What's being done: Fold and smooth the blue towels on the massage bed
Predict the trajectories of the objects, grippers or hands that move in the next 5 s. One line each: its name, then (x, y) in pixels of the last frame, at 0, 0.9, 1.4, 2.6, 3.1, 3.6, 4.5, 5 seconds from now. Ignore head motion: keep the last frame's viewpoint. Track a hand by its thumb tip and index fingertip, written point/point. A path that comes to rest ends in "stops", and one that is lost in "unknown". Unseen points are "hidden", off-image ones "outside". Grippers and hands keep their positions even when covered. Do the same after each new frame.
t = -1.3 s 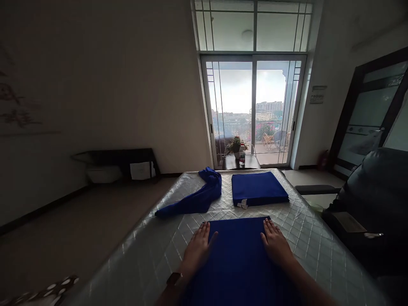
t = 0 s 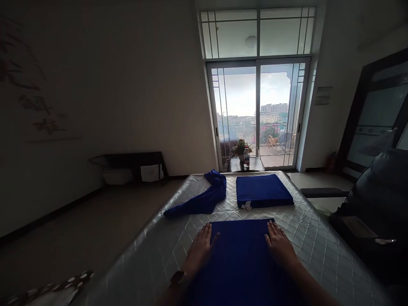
left hand: (217, 235)/(210, 225) (217, 235)/(208, 225) (217, 236)/(212, 226) (238, 232)/(234, 222) (227, 232)/(219, 222) (227, 232)/(219, 223) (272, 236)/(266, 225) (232, 234)/(227, 224)

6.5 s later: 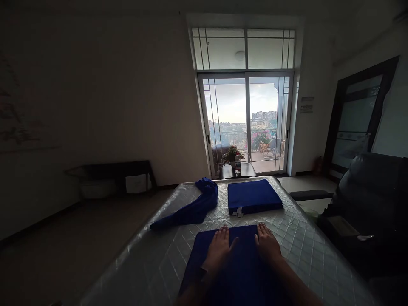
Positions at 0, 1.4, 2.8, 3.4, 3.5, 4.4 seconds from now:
left hand: (237, 237)/(229, 228) (219, 233)/(210, 228) (212, 243)/(205, 233) stops

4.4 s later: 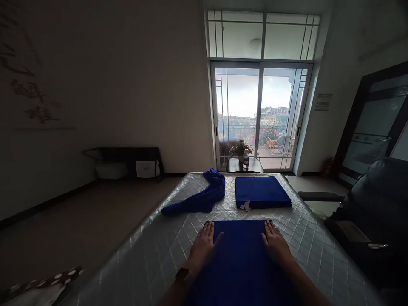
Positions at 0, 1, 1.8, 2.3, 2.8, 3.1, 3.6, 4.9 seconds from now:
left hand: (221, 234)/(213, 223) (221, 234)/(213, 223) (222, 234)/(213, 223) (274, 235)/(268, 224) (233, 230)/(227, 221) (220, 230)/(212, 221) (221, 229)/(212, 221) (263, 232)/(259, 222)

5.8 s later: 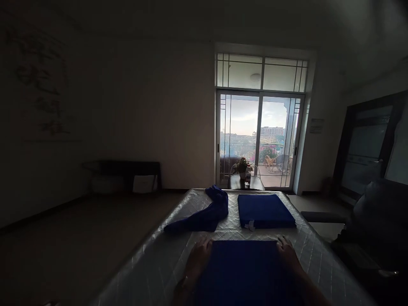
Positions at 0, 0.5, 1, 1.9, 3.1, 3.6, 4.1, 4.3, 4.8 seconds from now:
folded blue towel: (244, 277) (241, 276) (242, 274) (249, 284) stops
left hand: (213, 241)/(213, 239) (207, 242)/(211, 243) (208, 240)/(210, 241) (227, 248)/(222, 239) (238, 250)/(233, 240) (230, 248)/(220, 239) (229, 248)/(220, 239) (229, 248)/(221, 239) (277, 257)/(270, 245)
right hand: (278, 242)/(276, 238) (277, 239)/(274, 240) (278, 237)/(273, 235) (267, 250)/(269, 240) (272, 251)/(270, 240) (271, 251)/(270, 240) (269, 257)/(271, 245) (270, 257)/(272, 245) (272, 262)/(270, 246)

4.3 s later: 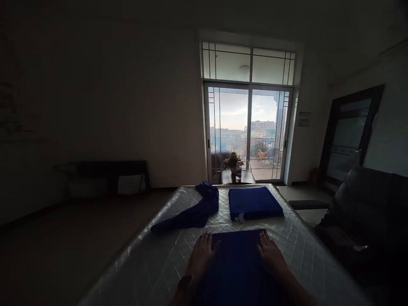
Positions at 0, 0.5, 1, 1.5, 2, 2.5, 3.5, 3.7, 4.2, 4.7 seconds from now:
left hand: (219, 242)/(211, 234) (264, 246)/(259, 235) (226, 246)/(219, 237) (220, 245)/(211, 237) (266, 260)/(260, 245) (207, 273)/(203, 256) (227, 289)/(220, 266) (210, 302)/(204, 274) (265, 296)/(256, 267) (235, 305)/(233, 275)
right hand: (259, 247)/(261, 236) (261, 251)/(259, 237) (260, 247)/(261, 235) (260, 257)/(262, 243) (263, 263)/(261, 247) (263, 261)/(264, 246) (268, 281)/(266, 262) (268, 283)/(267, 263) outside/(271, 289) outside/(271, 289)

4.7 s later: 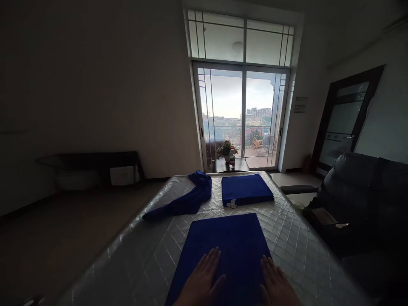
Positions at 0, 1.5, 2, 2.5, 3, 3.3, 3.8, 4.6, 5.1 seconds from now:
left hand: (223, 280)/(222, 254) (263, 270)/(259, 246) unknown
right hand: (257, 285)/(257, 263) (255, 270)/(252, 252) (253, 266)/(255, 250) (249, 246)/(252, 233) stops

